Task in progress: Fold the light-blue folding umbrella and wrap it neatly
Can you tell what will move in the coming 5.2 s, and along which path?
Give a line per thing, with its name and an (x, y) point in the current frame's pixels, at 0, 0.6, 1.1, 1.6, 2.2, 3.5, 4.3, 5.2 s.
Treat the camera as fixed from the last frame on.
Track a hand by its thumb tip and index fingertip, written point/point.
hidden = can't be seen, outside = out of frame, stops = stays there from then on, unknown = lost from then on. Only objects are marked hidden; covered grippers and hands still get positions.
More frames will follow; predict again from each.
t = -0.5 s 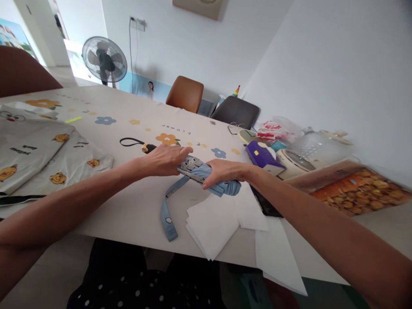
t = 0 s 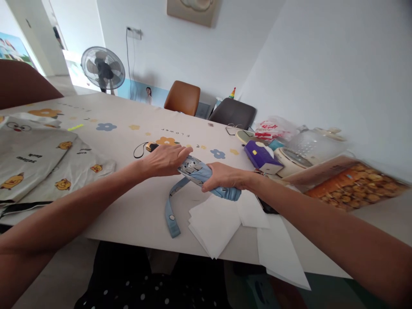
light-blue folding umbrella: (193, 169) (192, 171) (190, 164) (188, 163) (188, 163) (188, 157) (184, 179) (194, 184)
left hand: (186, 165)/(189, 154) (185, 176)/(202, 153) (181, 174)/(180, 163) (181, 173)/(187, 155) (181, 175)/(184, 167) (182, 173)/(183, 167) (180, 191)/(184, 185) (192, 192)/(186, 181)
right hand: (204, 191)/(201, 181) (209, 179)/(206, 171) (211, 164)/(204, 160) (207, 159)/(202, 155) (205, 165)/(197, 153) (200, 190)/(193, 188) (196, 171)/(188, 173) (198, 170)/(203, 175)

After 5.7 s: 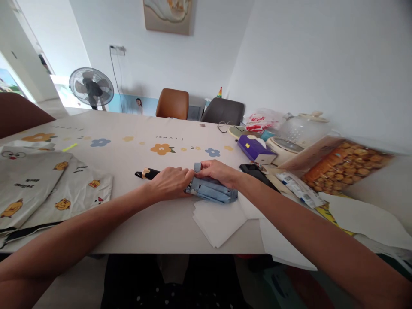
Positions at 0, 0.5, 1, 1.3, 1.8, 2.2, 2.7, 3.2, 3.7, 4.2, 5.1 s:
light-blue folding umbrella: (195, 185) (187, 173) (184, 179) (185, 179) (186, 179) (185, 180) (187, 180) (186, 181) (175, 160) (167, 149) (169, 154)
left hand: (195, 191)/(189, 179) (183, 176)/(189, 157) (190, 189)/(185, 178) (190, 187)/(183, 180) (189, 189)/(181, 179) (188, 190)/(184, 176) (188, 190)/(187, 172) (188, 190)/(190, 168) (178, 167)/(174, 152) (167, 157)/(162, 142) (168, 152)/(166, 153)
right hand: (196, 176)/(196, 174) (192, 168)/(193, 168) (190, 183)/(187, 182) (189, 178)/(188, 177) (189, 173)/(190, 173) (187, 173)/(190, 172) (187, 173)/(189, 174) (195, 164)/(193, 163) (188, 164)/(181, 158) (166, 146)/(162, 145) (171, 152)/(169, 149)

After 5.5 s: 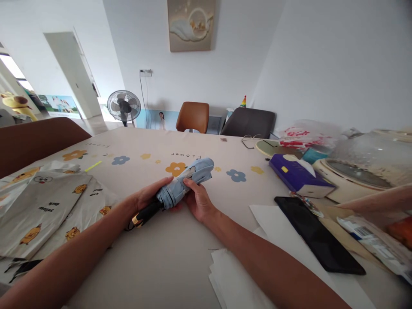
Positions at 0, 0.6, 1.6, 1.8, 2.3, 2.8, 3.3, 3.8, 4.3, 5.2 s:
light-blue folding umbrella: (178, 188) (180, 192) (178, 198) (176, 200) (177, 198) (175, 185) (175, 188) (175, 187) (168, 183) (155, 162)
left hand: (174, 177)/(182, 195) (180, 185)/(183, 196) (181, 187)/(187, 193) (181, 192)/(185, 198) (180, 189)/(188, 195) (178, 180)/(184, 185) (184, 189)/(184, 187) (182, 189)/(182, 189) (172, 180)/(176, 183) (160, 164)/(155, 159)
right hand: (187, 180)/(184, 179) (188, 177)/(185, 181) (183, 180)/(182, 182) (182, 181)/(182, 183) (201, 172)/(190, 176) (191, 174)/(183, 178) (185, 179)/(181, 186) (185, 181)/(188, 190) (190, 180)/(188, 186) (175, 200)/(177, 198)

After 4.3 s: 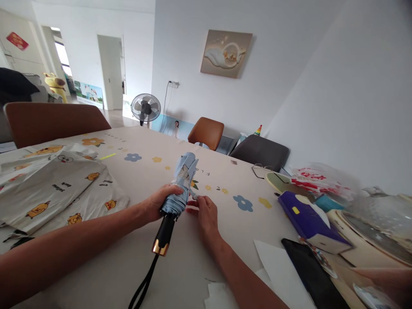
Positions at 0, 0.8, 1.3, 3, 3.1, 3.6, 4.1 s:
light-blue folding umbrella: (178, 193) (171, 169) (207, 168) (255, 126) (264, 127) (264, 131) hidden
left hand: (183, 191)/(185, 195) (178, 174)/(172, 167) (176, 177)/(165, 155) (180, 202)/(185, 192) stops
right hand: (198, 195)/(195, 201) (180, 213)/(181, 210) (201, 194)/(205, 202) (229, 175)/(239, 187) (234, 175)/(242, 186) (232, 178)/(239, 188) unknown

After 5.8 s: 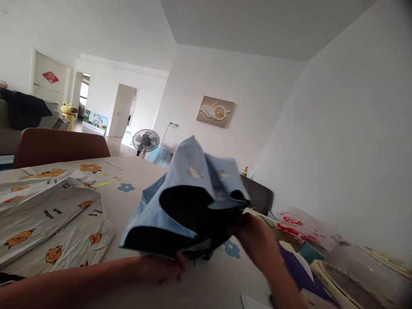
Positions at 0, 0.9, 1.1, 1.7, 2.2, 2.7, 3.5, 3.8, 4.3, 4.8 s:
light-blue folding umbrella: (190, 206) (180, 215) (180, 217) (183, 218) (186, 222) (184, 221) (184, 219) (183, 218) (183, 220) (183, 222)
right hand: (232, 227)/(234, 226) (173, 237)/(172, 245) (172, 240)/(171, 245) (177, 243)/(172, 245) (177, 239)/(172, 243) (177, 240)/(173, 243) (182, 232)/(172, 240) (183, 229)/(172, 239) (181, 232)/(174, 241) (179, 232)/(175, 243)

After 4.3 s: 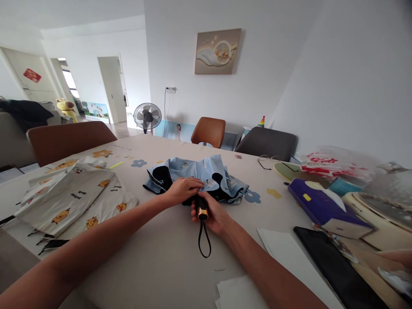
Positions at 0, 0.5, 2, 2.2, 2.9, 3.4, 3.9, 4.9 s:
left hand: (199, 188)/(206, 189) (185, 172)/(194, 169) (171, 156)/(170, 157) (175, 149)/(175, 150) (173, 152)/(171, 152) (166, 160)/(162, 165) (170, 154)/(170, 152) (161, 162)/(160, 161)

